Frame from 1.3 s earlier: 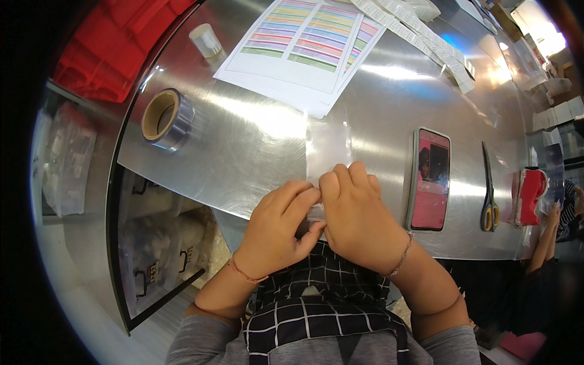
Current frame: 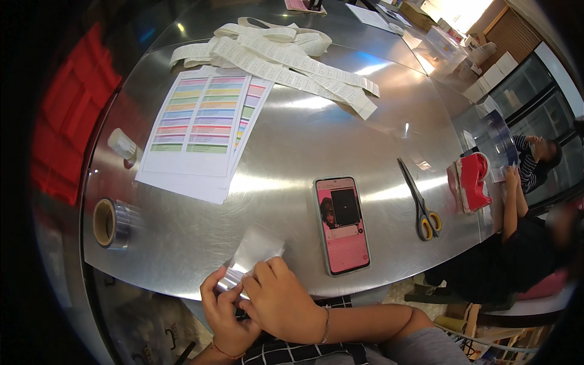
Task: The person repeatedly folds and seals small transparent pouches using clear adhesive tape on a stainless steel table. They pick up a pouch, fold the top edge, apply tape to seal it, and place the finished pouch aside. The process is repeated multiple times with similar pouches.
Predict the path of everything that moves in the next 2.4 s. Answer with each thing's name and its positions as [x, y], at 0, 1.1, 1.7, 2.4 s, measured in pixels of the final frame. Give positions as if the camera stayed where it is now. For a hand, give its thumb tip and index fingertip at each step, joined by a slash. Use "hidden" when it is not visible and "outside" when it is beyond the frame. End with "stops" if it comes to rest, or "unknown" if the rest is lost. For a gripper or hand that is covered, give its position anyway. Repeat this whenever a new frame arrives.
rolled clear plastic film: [243, 267] [252, 287] stops
small piece of clear tape: hidden hidden [287, 264] [271, 274]
left hand: [248, 302]/[238, 287] [263, 311]/[231, 265] stops
right hand: [245, 304]/[247, 284] [394, 104]/[384, 99] [289, 266]/[307, 258] [267, 273]/[285, 276]

